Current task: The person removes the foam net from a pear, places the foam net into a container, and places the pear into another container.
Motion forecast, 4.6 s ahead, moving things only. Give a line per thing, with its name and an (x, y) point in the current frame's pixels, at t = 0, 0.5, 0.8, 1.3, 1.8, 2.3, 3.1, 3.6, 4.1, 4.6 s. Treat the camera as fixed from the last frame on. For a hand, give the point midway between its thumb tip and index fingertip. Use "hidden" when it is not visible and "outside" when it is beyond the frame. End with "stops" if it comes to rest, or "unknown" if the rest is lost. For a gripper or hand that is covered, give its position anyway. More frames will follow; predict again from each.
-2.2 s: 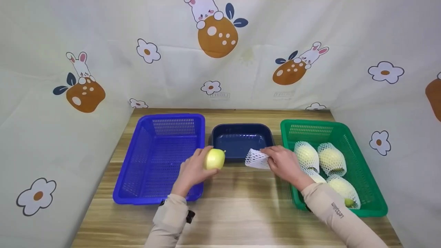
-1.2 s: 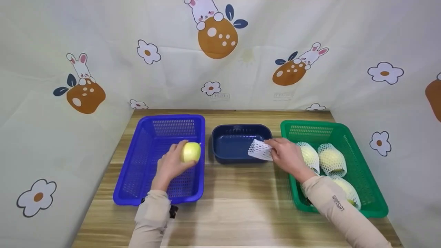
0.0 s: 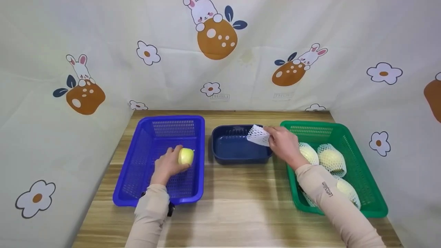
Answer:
bare yellow pear: (185, 156) (187, 161) (187, 164) (185, 167) (185, 170) (185, 172) (186, 176) (185, 176) (184, 177) (182, 180)
empty white foam net: (260, 136) (261, 134) (258, 135) (255, 137) (252, 142) (251, 147) (251, 151) (251, 150) (255, 150) (255, 150)
left hand: (183, 158) (185, 163) (185, 165) (184, 168) (184, 171) (183, 173) (184, 176) (184, 176) (183, 176) (182, 171)
right hand: (265, 133) (265, 131) (262, 131) (258, 134) (255, 140) (253, 145) (247, 154) (245, 155) (247, 149) (253, 142)

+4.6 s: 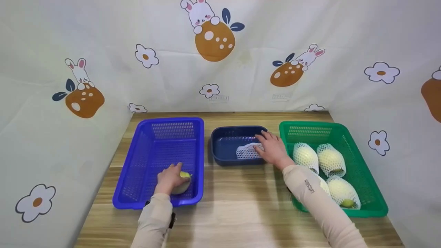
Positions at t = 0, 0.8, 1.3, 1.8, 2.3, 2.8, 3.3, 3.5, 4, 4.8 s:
bare yellow pear: (182, 182) (180, 180) (174, 177) stops
left hand: (182, 173) (187, 164) (199, 155) (204, 157) (206, 159) (205, 161) stops
right hand: (252, 143) (276, 131) (289, 133) (300, 140) (304, 147) (304, 154) (304, 158) (304, 161) (303, 170) (304, 180)

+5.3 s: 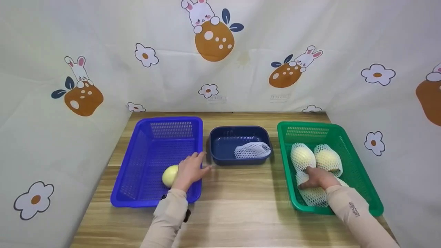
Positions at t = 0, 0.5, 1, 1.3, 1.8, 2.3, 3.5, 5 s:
pear in white foam net: (312, 189) (311, 188) (309, 188) (310, 188) (312, 184) (314, 179) (310, 164) (298, 156)
right hand: (299, 182) (298, 185) (298, 187) (299, 185) (300, 181) (301, 174) (300, 157) (286, 150)

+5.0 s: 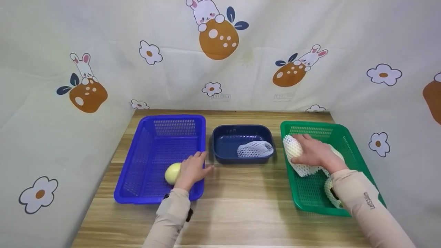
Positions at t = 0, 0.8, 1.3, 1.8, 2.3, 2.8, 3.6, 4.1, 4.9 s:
pear in white foam net: (301, 156) (290, 155) (284, 156) (277, 159) (268, 164) (262, 167) (257, 172) (254, 174) (251, 176)
right hand: (289, 149) (278, 150) (273, 152) (267, 155) (258, 160) (253, 164) (247, 169) (245, 172) (242, 175)

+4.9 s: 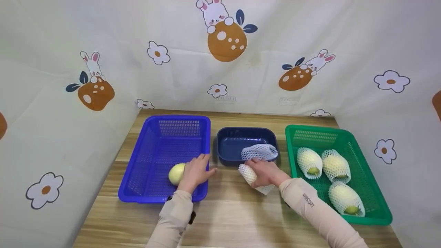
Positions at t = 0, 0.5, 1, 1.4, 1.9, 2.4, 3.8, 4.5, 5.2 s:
left hand: (211, 164) (211, 164) (211, 164) (211, 165) (211, 164) (210, 165) (210, 164) (214, 164) (234, 174)

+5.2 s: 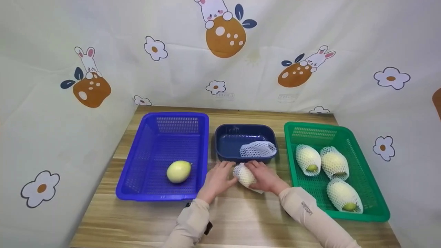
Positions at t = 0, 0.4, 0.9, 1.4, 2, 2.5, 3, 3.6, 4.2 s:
left hand: (233, 172) (236, 178) (236, 178) (239, 180) (238, 175) (239, 178) (236, 176) (240, 181) (242, 182)

